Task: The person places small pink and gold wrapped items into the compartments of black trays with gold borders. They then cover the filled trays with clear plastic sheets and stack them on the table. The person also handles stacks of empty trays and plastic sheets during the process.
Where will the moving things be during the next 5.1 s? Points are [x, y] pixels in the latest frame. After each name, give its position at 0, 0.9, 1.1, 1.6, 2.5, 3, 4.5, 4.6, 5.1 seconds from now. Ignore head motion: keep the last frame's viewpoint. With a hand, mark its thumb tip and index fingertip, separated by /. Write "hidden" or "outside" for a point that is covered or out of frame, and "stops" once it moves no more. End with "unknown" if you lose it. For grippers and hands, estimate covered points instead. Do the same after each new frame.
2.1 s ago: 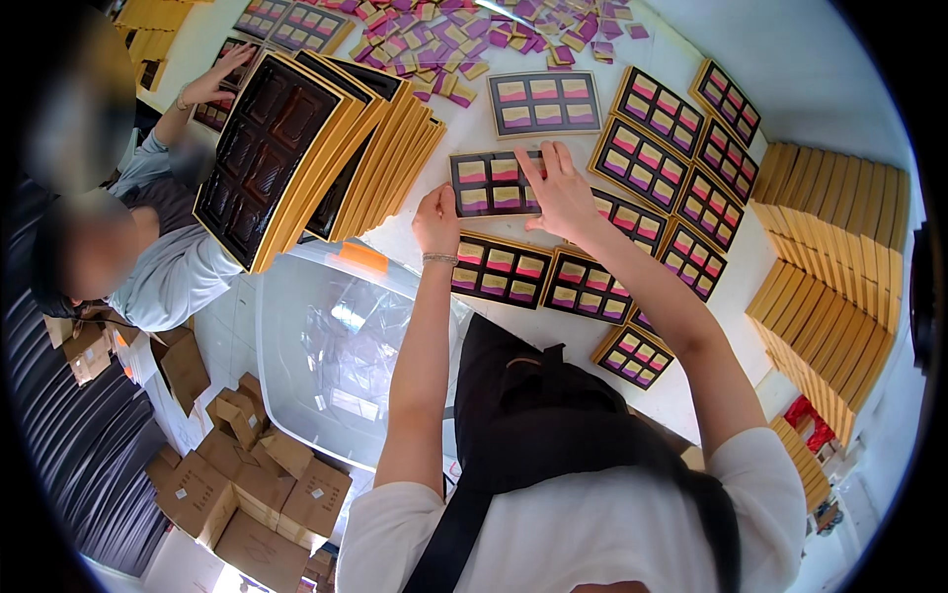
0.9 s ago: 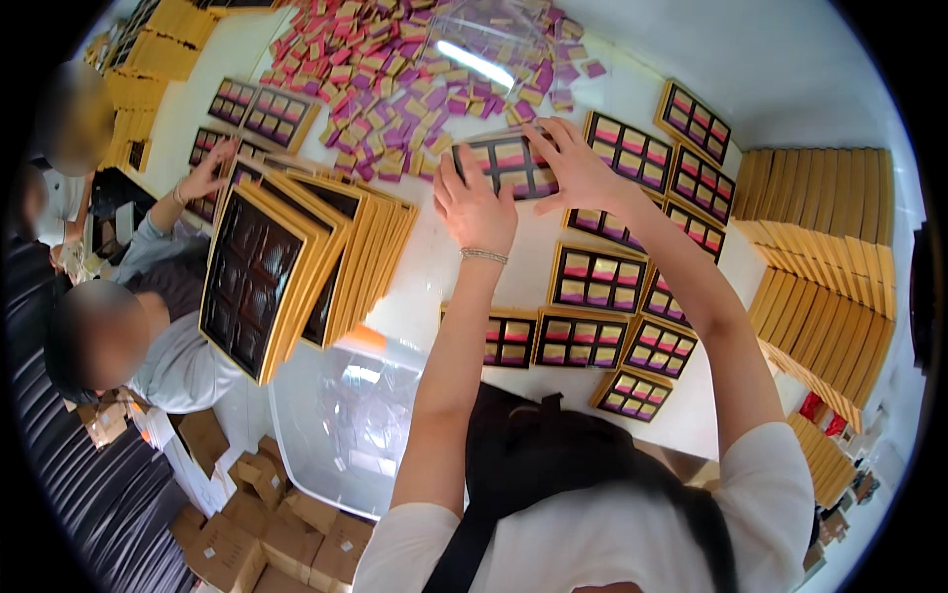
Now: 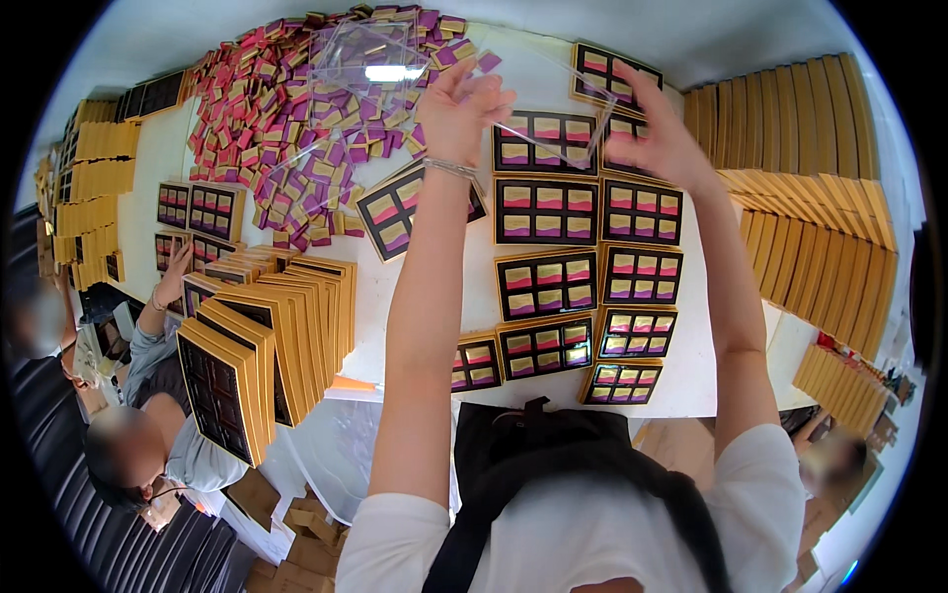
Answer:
filled black and gold tray: [545, 142] [515, 132] [515, 130] [512, 130] [414, 217] [403, 207] [388, 201] stops
filled black and gold tray: [545, 211] [545, 211] [545, 211] [545, 211] [545, 211] [545, 211] [526, 191] stops
clear plastic lid: [551, 107] [535, 109] [516, 129] [513, 129] hidden hidden hidden hidden hidden
clear plastic lid: hidden hidden hidden hidden hidden [262, 150] [525, 190] stops
left hand: [495, 80]/[475, 62] [459, 129]/[459, 122] [456, 119]/[456, 115] [466, 112]/[464, 119] [411, 230]/[366, 214] [408, 235]/[361, 218] [479, 214]/[469, 191] [476, 214]/[469, 192] [473, 203]/[481, 206]
right hand: [600, 145]/[616, 65] [557, 172]/[569, 89] [547, 172]/[536, 98] [534, 166]/[525, 99] [361, 216]/[325, 165] [305, 171]/[279, 107] [577, 229]/[525, 177] [574, 221]/[522, 169] [573, 222]/[523, 166]

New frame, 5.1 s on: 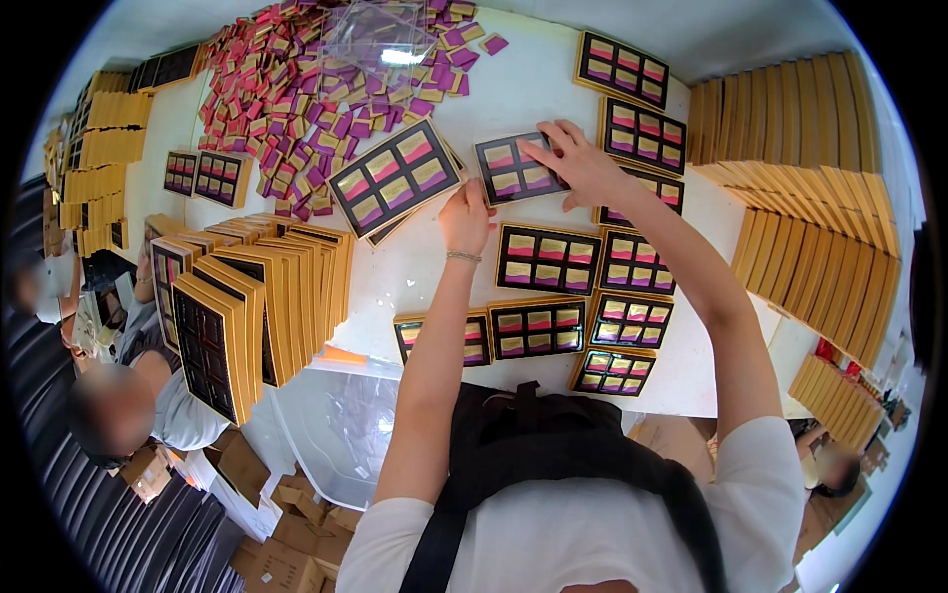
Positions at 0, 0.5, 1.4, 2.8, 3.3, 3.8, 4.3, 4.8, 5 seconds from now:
filled black and gold tray: [526, 165] [522, 161] [381, 205] [758, 241] [767, 246] stops
bunch of clear plastic lids: [378, 40] [378, 40] [378, 40] [378, 40] [378, 40] [366, 31] [572, 98] [534, 162] [524, 149]
left hand: [472, 180]/[481, 184] [480, 181]/[482, 183] [359, 234]/[403, 194] [749, 234]/[747, 230] [478, 89]/[422, 63] [405, 67]/[395, 46] [414, 125]/[414, 105] [479, 226]/[467, 211] [492, 244]/[486, 234]
right hand: [571, 205]/[522, 145] [568, 195]/[519, 141] [363, 196]/[352, 136] [743, 289]/[734, 242] [649, 214]/[656, 193] [393, 11]/[406, 11] [604, 114]/[617, 105] [585, 163]/[580, 146] [577, 136]/[578, 122]

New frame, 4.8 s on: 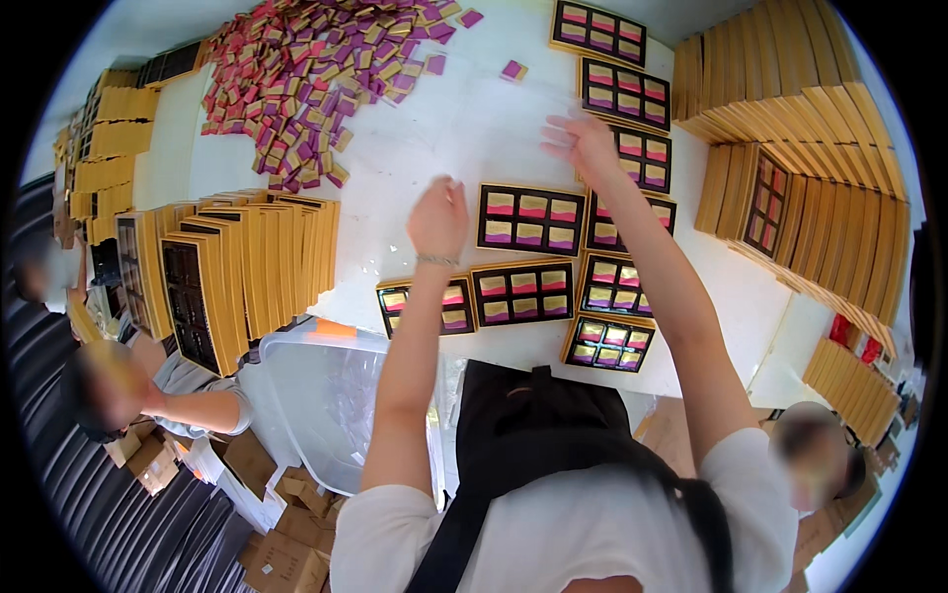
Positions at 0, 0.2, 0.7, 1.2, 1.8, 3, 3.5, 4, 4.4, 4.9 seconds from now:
filled black and gold tray: [530, 219] [530, 219] [530, 219] [494, 206] [486, 188] stops
filled black and gold tray: [523, 292] [523, 292] [523, 292] [523, 292] [523, 292] [519, 287] [520, 283] [520, 291] [503, 273] [512, 261]
filled black and gold tray: [425, 307] [425, 307] [425, 307] [425, 307] [425, 307] [425, 307] [426, 306] [398, 298] stops
clear plastic lid: hidden hidden hidden hidden hidden [517, 291] [517, 288] [516, 297] [499, 280] [508, 268]
left hand: [459, 192]/[447, 179] [474, 210]/[468, 202] [439, 194]/[443, 168] [438, 203]/[434, 194] [392, 153]/[375, 130] [377, 277]/[377, 257] [471, 334]/[445, 277] [484, 325]/[451, 299] [458, 315]/[446, 298] [464, 280]/[455, 273]
right hand: [562, 122]/[558, 109] [550, 95]/[553, 85] [529, 258]/[501, 189] [522, 239]/[495, 174] [526, 139]/[502, 78] [545, 315]/[516, 269] [540, 318]/[516, 271] [548, 322]/[525, 275] [529, 307]/[503, 260] [514, 303]/[498, 252]

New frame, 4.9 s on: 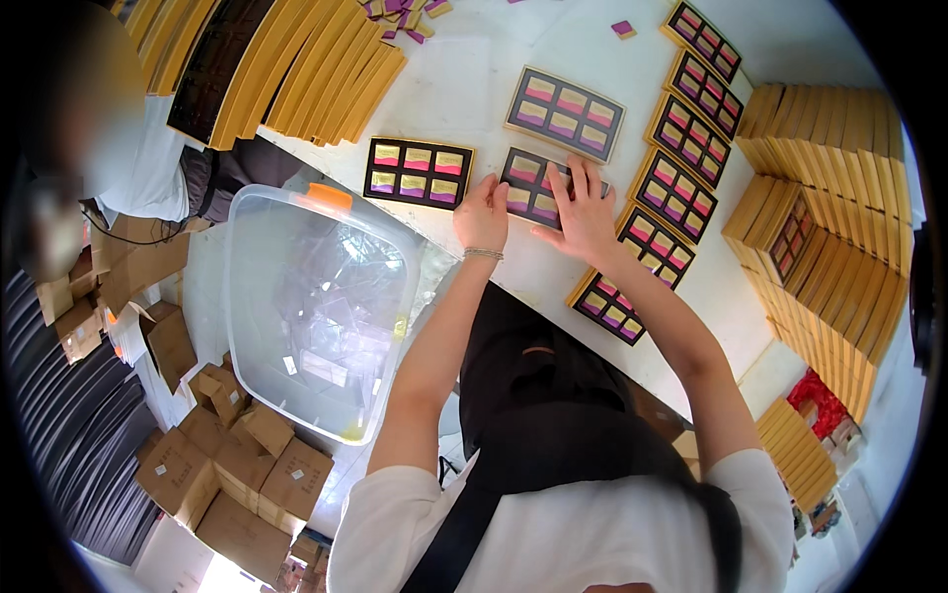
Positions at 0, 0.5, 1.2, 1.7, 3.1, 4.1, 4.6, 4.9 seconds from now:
filled black and gold tray: [551, 190] [551, 194] [577, 104] [582, 108] [582, 108] [582, 108] hidden hidden
filled black and gold tray: [419, 172] [419, 172] [419, 172] [419, 172] [439, 162] [513, 108] [506, 120] [508, 121]
clear plastic lid: hidden [452, 73] [465, 61] [508, 202] [442, 165] hidden hidden hidden
left hand: [502, 185]/[492, 177] [457, 101]/[438, 82] [501, 72]/[445, 45] [470, 216]/[464, 188] [379, 165]/[386, 161] [479, 100]/[466, 82] [455, 98]/[450, 95] [479, 16]/[465, 14]
right hand: [541, 228]/[552, 168] [554, 230]/[562, 161] [531, 96]/[543, 43] [547, 176]/[472, 169] [438, 209]/[417, 142] [509, 175]/[518, 84] [581, 104]/[581, 116] [578, 48]/[598, 36]

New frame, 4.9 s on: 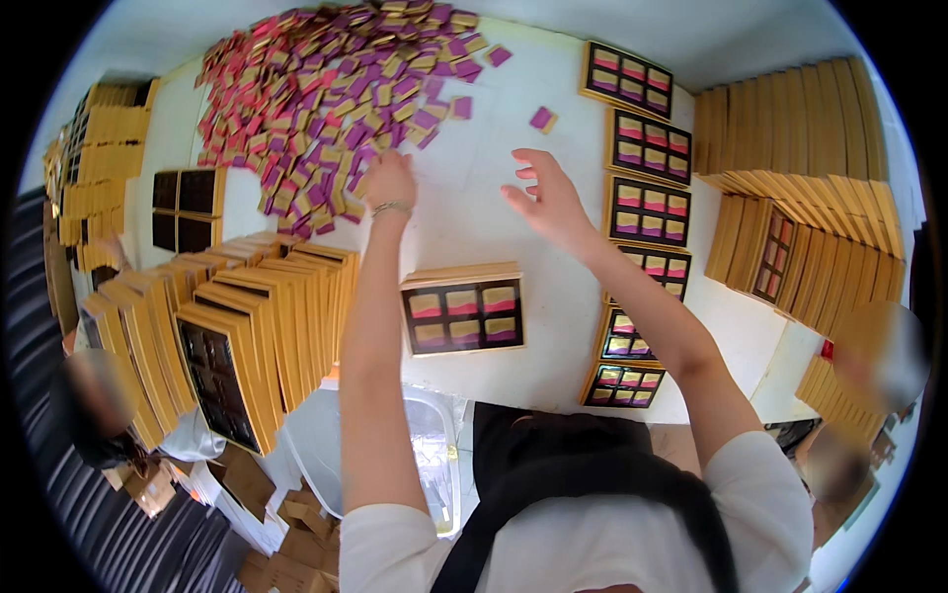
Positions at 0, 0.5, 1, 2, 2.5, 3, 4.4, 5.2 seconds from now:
filled black and gold tray: [624, 385] [624, 385] [624, 385] [607, 382] [610, 383] [488, 357] [818, 272] hidden
clear plastic lid: [422, 133] [482, 137] [723, 387] [642, 432] [635, 424] hidden hidden hidden
left hand: [404, 158]/[392, 159] [451, 160]/[410, 159] [645, 378]/[646, 373] [567, 364]/[564, 348] [575, 365]/[567, 346] [441, 335]/[406, 306] [799, 252]/[771, 219] [441, 454]/[427, 452]
right hand: [508, 188]/[523, 155] [556, 235]/[573, 186] [642, 401]/[692, 325] [619, 407]/[623, 366] [613, 404]/[621, 364] [509, 385]/[502, 316] [782, 302]/[771, 264] [628, 320]/[631, 289]

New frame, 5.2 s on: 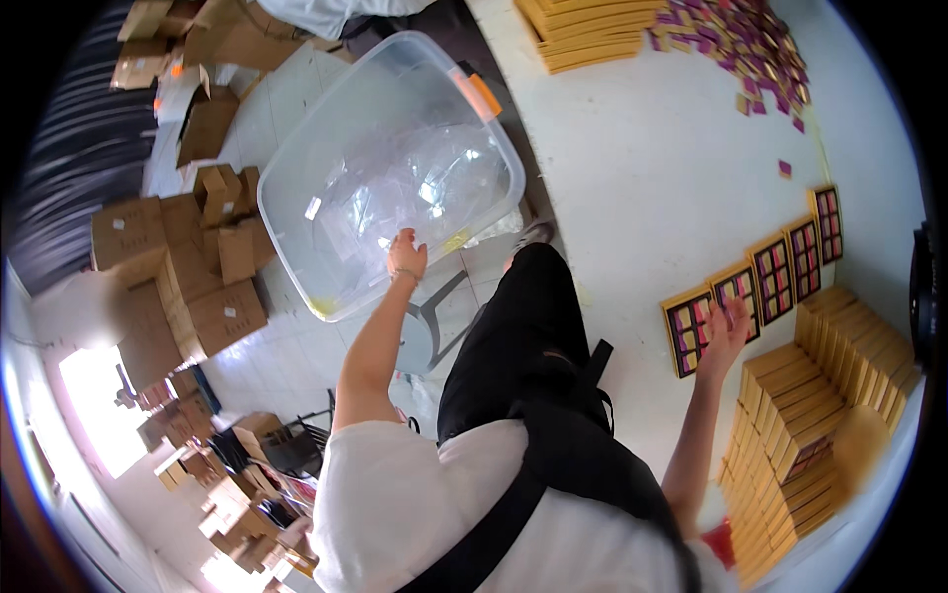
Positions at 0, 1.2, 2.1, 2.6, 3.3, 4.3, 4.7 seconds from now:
filled black and gold tray: [692, 329] [692, 329] [694, 328] [662, 293] [647, 285] [638, 294] [691, 430]
bunch of clear plastic lids: hidden [319, 133] [727, 164] [740, 172] [740, 172] [740, 172] [733, 144]
clear plastic lid: hidden hidden hidden [553, 238] [648, 286] [640, 294] [689, 430]
left hand: [422, 247]/[413, 232] [341, 174]/[342, 167] [655, 90]/[658, 91] [560, 185]/[582, 182] [651, 224]/[649, 214] [648, 245]/[657, 218] [680, 174]/[701, 153]
right hand: [720, 309]/[735, 297] [481, 220]/[490, 207] [716, 324]/[725, 332] [685, 342]/[690, 325] [616, 309]/[676, 278] [605, 304]/[660, 278] [673, 375]/[726, 375]

